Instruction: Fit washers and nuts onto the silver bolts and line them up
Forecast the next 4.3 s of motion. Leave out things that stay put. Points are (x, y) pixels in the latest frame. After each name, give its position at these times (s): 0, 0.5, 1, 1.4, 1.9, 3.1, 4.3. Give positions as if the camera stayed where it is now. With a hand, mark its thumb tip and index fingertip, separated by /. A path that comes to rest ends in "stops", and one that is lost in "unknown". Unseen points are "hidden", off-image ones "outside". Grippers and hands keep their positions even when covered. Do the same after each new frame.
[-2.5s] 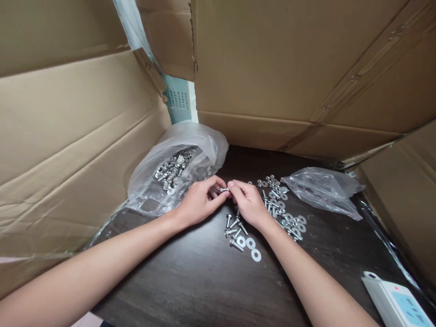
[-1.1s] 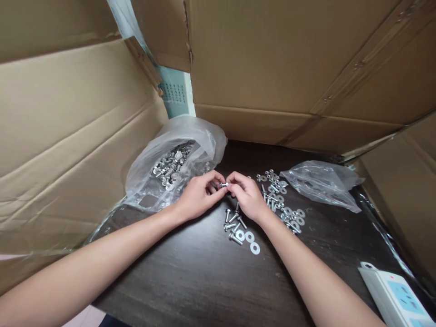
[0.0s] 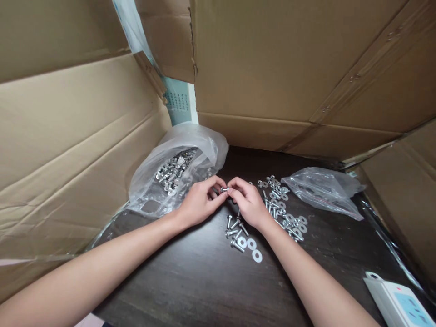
left hand: (229, 193)/(227, 190) (230, 194)/(227, 190) (230, 195)/(227, 190) (231, 196)/(228, 191) (231, 194)/(228, 191) (230, 193)/(229, 189) (227, 189)/(218, 204)
right hand: (228, 189)/(229, 194) (229, 186)/(230, 195) (229, 185)/(233, 199) (229, 188)/(229, 197) (229, 188)/(230, 195) (230, 181)/(235, 198) (227, 184)/(236, 200)

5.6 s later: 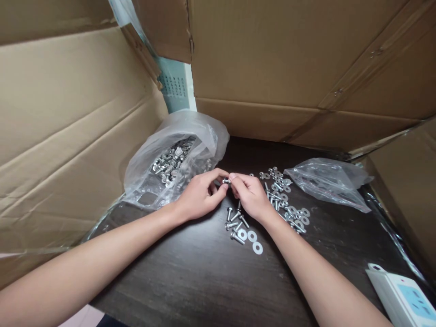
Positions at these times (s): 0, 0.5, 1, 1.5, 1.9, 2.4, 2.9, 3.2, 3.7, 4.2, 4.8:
right hand: (229, 175)/(236, 194) (230, 180)/(233, 187) (229, 184)/(231, 182) (230, 177)/(231, 186) (230, 181)/(231, 182) (230, 181)/(231, 183) (231, 174)/(233, 185) (233, 177)/(234, 187) (231, 183)/(231, 185) (228, 176)/(233, 190) (229, 179)/(230, 189)

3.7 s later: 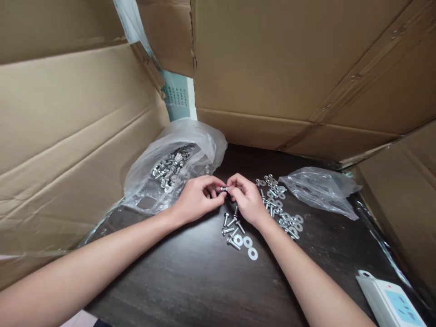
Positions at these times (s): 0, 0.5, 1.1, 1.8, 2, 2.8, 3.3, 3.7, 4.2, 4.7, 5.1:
right hand: (228, 187)/(228, 189) (226, 181)/(231, 194) (227, 184)/(228, 193) (226, 185)/(227, 194) (223, 182)/(232, 197) (226, 187)/(226, 191) (228, 187)/(228, 192) (225, 183)/(233, 197) (226, 184)/(229, 196) (227, 188)/(228, 189) (224, 187)/(227, 191)

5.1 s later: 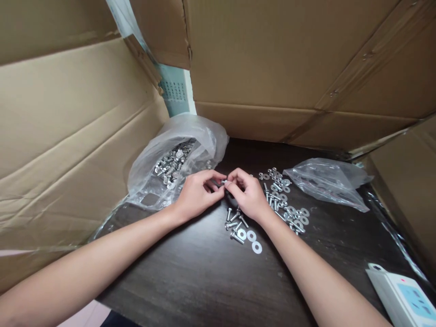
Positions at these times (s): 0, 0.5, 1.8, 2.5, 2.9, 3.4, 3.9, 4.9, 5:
right hand: (226, 183)/(229, 188) (237, 169)/(231, 190) (227, 188)/(220, 179) (228, 191)/(224, 190) (230, 184)/(228, 187) (229, 183)/(229, 186) (234, 190)/(228, 187) (231, 180)/(232, 187) (231, 182)/(230, 186)

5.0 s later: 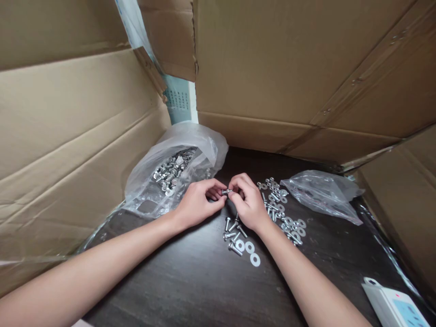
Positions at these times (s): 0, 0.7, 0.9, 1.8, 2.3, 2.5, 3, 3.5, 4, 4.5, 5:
right hand: (231, 191)/(231, 194) (230, 184)/(234, 202) (232, 183)/(233, 200) (231, 184)/(232, 202) (233, 190)/(232, 196) (232, 192)/(231, 197) (231, 189)/(229, 189) (231, 189)/(232, 197) (229, 188)/(232, 204) (233, 193)/(236, 203) (232, 194)/(233, 200)

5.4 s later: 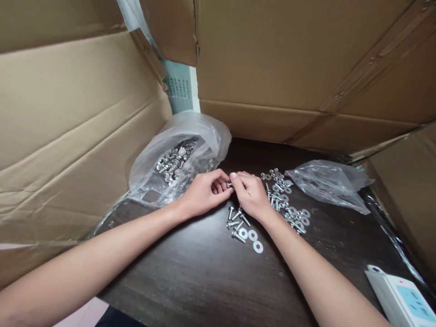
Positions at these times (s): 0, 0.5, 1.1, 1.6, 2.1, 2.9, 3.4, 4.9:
right hand: (231, 172)/(238, 191) (233, 171)/(235, 189) (232, 173)/(233, 189) (233, 180)/(235, 189) (232, 179)/(236, 191) (232, 176)/(233, 188) (235, 181)/(232, 186) (241, 178)/(230, 183)

